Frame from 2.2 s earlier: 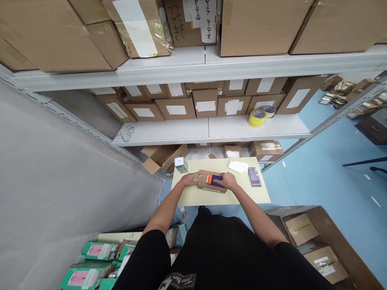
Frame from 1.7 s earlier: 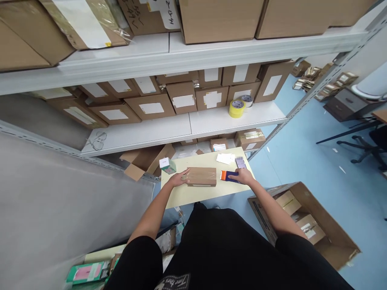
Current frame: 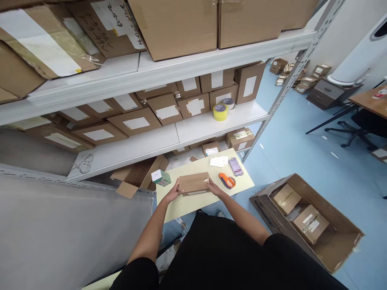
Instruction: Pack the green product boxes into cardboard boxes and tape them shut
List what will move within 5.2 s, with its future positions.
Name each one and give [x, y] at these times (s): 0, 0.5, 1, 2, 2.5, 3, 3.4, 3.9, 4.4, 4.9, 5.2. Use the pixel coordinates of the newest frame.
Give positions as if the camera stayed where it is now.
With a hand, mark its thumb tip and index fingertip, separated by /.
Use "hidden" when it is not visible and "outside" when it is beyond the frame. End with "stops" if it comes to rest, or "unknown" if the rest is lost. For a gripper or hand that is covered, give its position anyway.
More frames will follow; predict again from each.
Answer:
small brown cardboard box: [194, 184] [194, 181] [196, 183] [200, 181] [198, 179] stops
left hand: [187, 189]/[181, 177] [179, 186]/[176, 182] [193, 189]/[186, 184] [193, 182]/[194, 185] [195, 187]/[187, 178] [193, 186]/[189, 178] [193, 185]/[190, 180] [195, 187]/[192, 182] [192, 181]/[192, 181] [193, 188]/[195, 183] [194, 188]/[195, 187]
right hand: [205, 183]/[206, 178] [211, 176]/[209, 173] [210, 186]/[210, 177] [211, 178]/[210, 178] [210, 182]/[205, 170] [204, 165]/[204, 169] [202, 164]/[204, 168] [204, 165]/[206, 166] [206, 180]/[204, 175] [210, 183]/[208, 182] [212, 184]/[207, 182]

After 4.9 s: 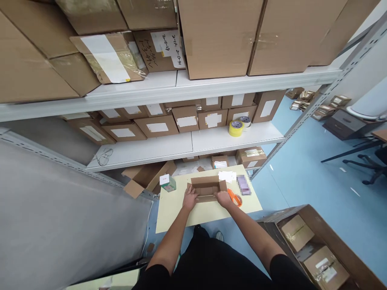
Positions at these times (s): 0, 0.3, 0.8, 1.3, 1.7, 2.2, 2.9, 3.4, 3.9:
small brown cardboard box: [207, 188] [207, 189] [206, 192] [205, 192] [205, 197] [197, 227] outside outside outside
left hand: [198, 200]/[200, 194] [199, 200]/[200, 199] [196, 209]/[200, 199] [198, 208]/[198, 199] [197, 213]/[197, 204] [191, 250]/[193, 242] outside outside outside
right hand: [216, 197]/[214, 196] [218, 199]/[213, 196] [220, 209]/[214, 197] [213, 210]/[214, 197] [214, 214]/[213, 201] [206, 227]/[200, 212] outside outside outside

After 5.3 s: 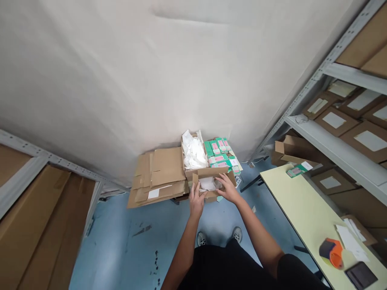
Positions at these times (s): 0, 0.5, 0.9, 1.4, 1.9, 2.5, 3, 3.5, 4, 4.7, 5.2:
small brown cardboard box: [211, 184] [286, 186] [340, 202] [332, 190] [329, 183] [329, 183] [329, 183] [324, 188] [317, 194] [297, 200] [236, 191]
green product box: [299, 170] [299, 170] [299, 170] [299, 170] [295, 163] [302, 158] [321, 195] [307, 195] [302, 197] [281, 201] [231, 193]
white padding sheet: [209, 184] [279, 187] [328, 201] [322, 188] [322, 184] [322, 184] [322, 184] hidden hidden hidden hidden
left hand: [202, 196]/[208, 193] [257, 191]/[264, 191] [297, 195]/[305, 198] [301, 189]/[303, 189] [302, 156]/[298, 155] [304, 148]/[303, 144] [321, 177]/[322, 175] [300, 191]/[302, 188] [298, 193]/[295, 191] [270, 203]/[268, 206] [224, 201]/[224, 204]
right hand: [217, 190]/[215, 179] [289, 196]/[291, 186] [340, 216]/[347, 209] [330, 192]/[334, 190] [312, 158]/[307, 159] [323, 165]/[322, 168] [347, 201]/[349, 206] [336, 199]/[346, 202] [344, 217]/[358, 215] [314, 202]/[317, 192] [244, 181]/[243, 170]

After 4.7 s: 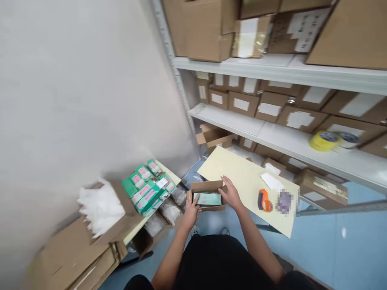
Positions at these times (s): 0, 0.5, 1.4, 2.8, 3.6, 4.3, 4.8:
small brown cardboard box: [207, 197] [144, 238] [108, 259] [171, 202] [234, 178] [228, 169] [230, 167]
green product box: [209, 199] [155, 234] [128, 249] hidden [240, 186] [224, 165] hidden
white padding sheet: hidden hidden [87, 230] [148, 204] [232, 174] [227, 158] [229, 156]
left hand: [199, 210]/[200, 213] [150, 251]/[151, 254] [117, 274]/[118, 275] [165, 218]/[167, 217] [222, 186]/[221, 186] [217, 166]/[215, 158] [215, 176]/[224, 168]
right hand: [220, 189]/[220, 177] [150, 220]/[147, 207] [114, 221]/[114, 220] [173, 208]/[171, 199] [252, 191]/[263, 182] [230, 172]/[237, 168] [240, 179]/[243, 175]

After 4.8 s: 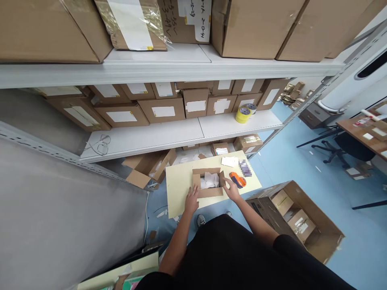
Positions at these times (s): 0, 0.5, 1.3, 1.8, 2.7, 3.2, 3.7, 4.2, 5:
small brown cardboard box: [209, 183] [208, 183] [209, 179] [207, 181] [216, 177] stops
orange and blue tape dispenser: [238, 180] [238, 180] [238, 180] [238, 180] [235, 178] [228, 170] [223, 174] [223, 178] [225, 177]
left hand: [198, 201]/[199, 186] [200, 192]/[202, 188] [201, 184]/[199, 169] [205, 188]/[201, 180] [214, 196]/[208, 177] [215, 196]/[209, 178] [211, 181]/[211, 173] [219, 172]/[218, 173] [198, 173]/[199, 173]
right hand: [224, 184]/[222, 177] [215, 185]/[216, 180] [220, 183]/[223, 172] [217, 184]/[216, 177] [234, 185]/[236, 181] [230, 176]/[231, 174] [224, 178]/[226, 178] [223, 181]/[225, 180] [227, 178]/[230, 177]

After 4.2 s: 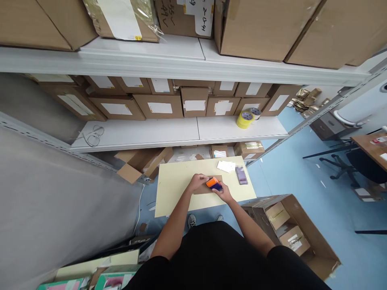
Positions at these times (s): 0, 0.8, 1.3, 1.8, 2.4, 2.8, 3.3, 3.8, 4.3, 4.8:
small brown cardboard box: [204, 185] [204, 185] [204, 185] [207, 185] [211, 183] [211, 183] [193, 183] [191, 184] [210, 186] [189, 185]
orange and blue tape dispenser: [214, 184] [217, 184] [211, 183] [212, 183] [224, 182] [244, 183] [208, 181] [201, 181] [238, 190] [197, 184]
left hand: [210, 179]/[209, 179] [189, 177]/[189, 177] [188, 184]/[187, 185] [194, 184]/[190, 183] [199, 180]/[200, 182] [199, 180]/[200, 182] [182, 177]/[182, 178] [184, 179]/[186, 179] [200, 180]/[202, 180] [173, 178]/[173, 177]
right hand: [213, 189]/[216, 187] [218, 186]/[222, 185] [211, 185]/[216, 182] [211, 185]/[215, 182] [222, 182]/[229, 180] [242, 183]/[248, 183] [207, 181]/[215, 181] [201, 182]/[205, 178] [237, 190]/[242, 191] [197, 187]/[203, 184]

